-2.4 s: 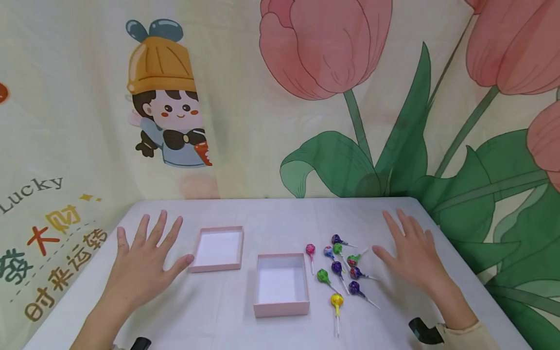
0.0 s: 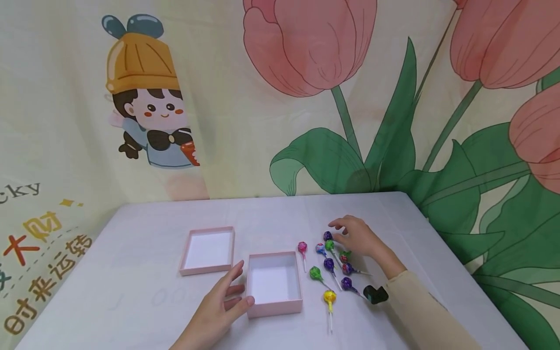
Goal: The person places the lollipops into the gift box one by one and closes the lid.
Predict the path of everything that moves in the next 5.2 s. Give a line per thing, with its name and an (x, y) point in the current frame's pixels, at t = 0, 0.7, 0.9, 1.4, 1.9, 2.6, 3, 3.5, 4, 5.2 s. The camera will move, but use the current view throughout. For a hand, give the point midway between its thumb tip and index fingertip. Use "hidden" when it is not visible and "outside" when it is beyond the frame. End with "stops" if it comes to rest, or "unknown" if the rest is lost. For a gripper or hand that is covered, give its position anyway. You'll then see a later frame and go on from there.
purple lollipop: (328, 236) (328, 236) (328, 236) (327, 236) (328, 236) (328, 230) (313, 228) (284, 239) (269, 249) (260, 264)
right hand: (316, 231) (313, 233) (312, 233) (311, 234) (311, 234) (312, 229) (297, 227) (270, 238) (255, 249) (245, 263)

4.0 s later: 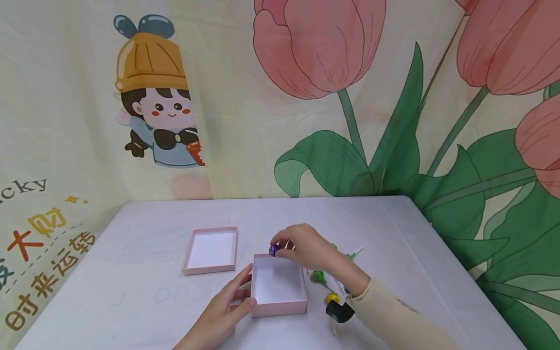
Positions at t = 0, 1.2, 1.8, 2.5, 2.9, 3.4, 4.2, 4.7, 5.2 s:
purple lollipop: (274, 250) (264, 265) (263, 269) stops
right hand: (259, 250) (248, 263) (248, 266) (247, 267) (246, 267) (249, 267) (298, 235) (315, 235) (318, 242)

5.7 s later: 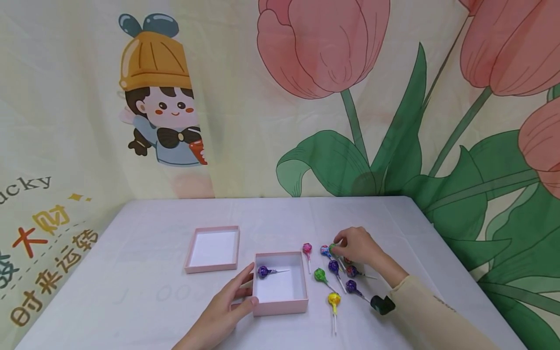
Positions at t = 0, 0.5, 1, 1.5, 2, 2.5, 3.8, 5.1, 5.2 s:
green and red lollipop: (333, 249) (333, 248) (332, 244) (327, 240) (316, 240) (300, 241) (271, 259) (263, 276) (263, 277)
right hand: (318, 245) (317, 246) (315, 242) (310, 239) (299, 240) (284, 241) (256, 258) (248, 275) (248, 275)

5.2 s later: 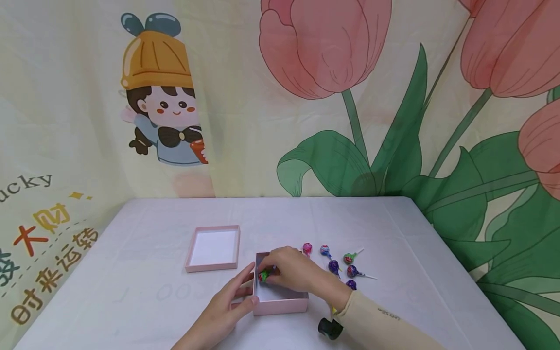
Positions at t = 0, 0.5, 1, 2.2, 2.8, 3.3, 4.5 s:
right hand: (248, 274) (247, 276) (247, 277) (282, 242) (307, 239) (308, 246) (302, 245)

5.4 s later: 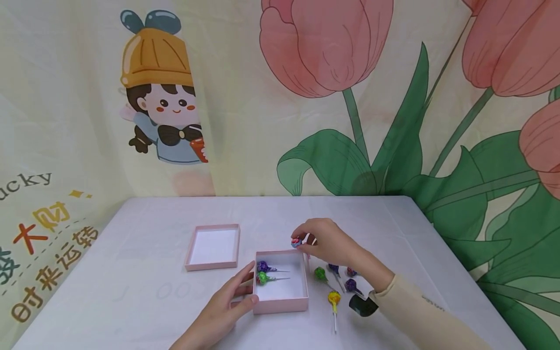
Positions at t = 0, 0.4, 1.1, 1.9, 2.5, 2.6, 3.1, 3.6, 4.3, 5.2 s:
blue and red lollipop: (297, 242) (285, 245) (267, 270) (263, 283) (262, 286) stops
right hand: (280, 243) (269, 247) (252, 269) (247, 280) (248, 284) (248, 284) (247, 287) (248, 284) (284, 238) (291, 244)

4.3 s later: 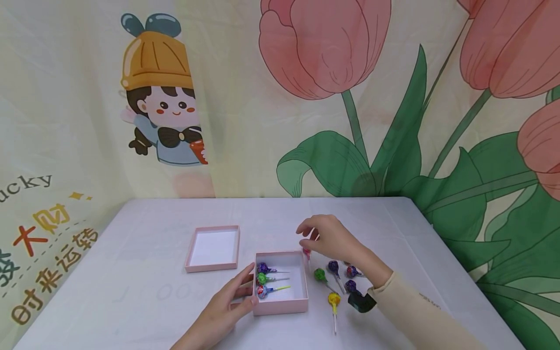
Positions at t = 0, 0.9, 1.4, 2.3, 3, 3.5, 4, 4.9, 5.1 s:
pink lollipop: (307, 250) (307, 249) (306, 249) (306, 244) (290, 245) (279, 258) (270, 271) (263, 291) (262, 295)
right hand: (284, 239) (291, 245) (288, 248) (288, 244) (273, 245) (262, 258) (255, 270) (249, 290) (248, 293)

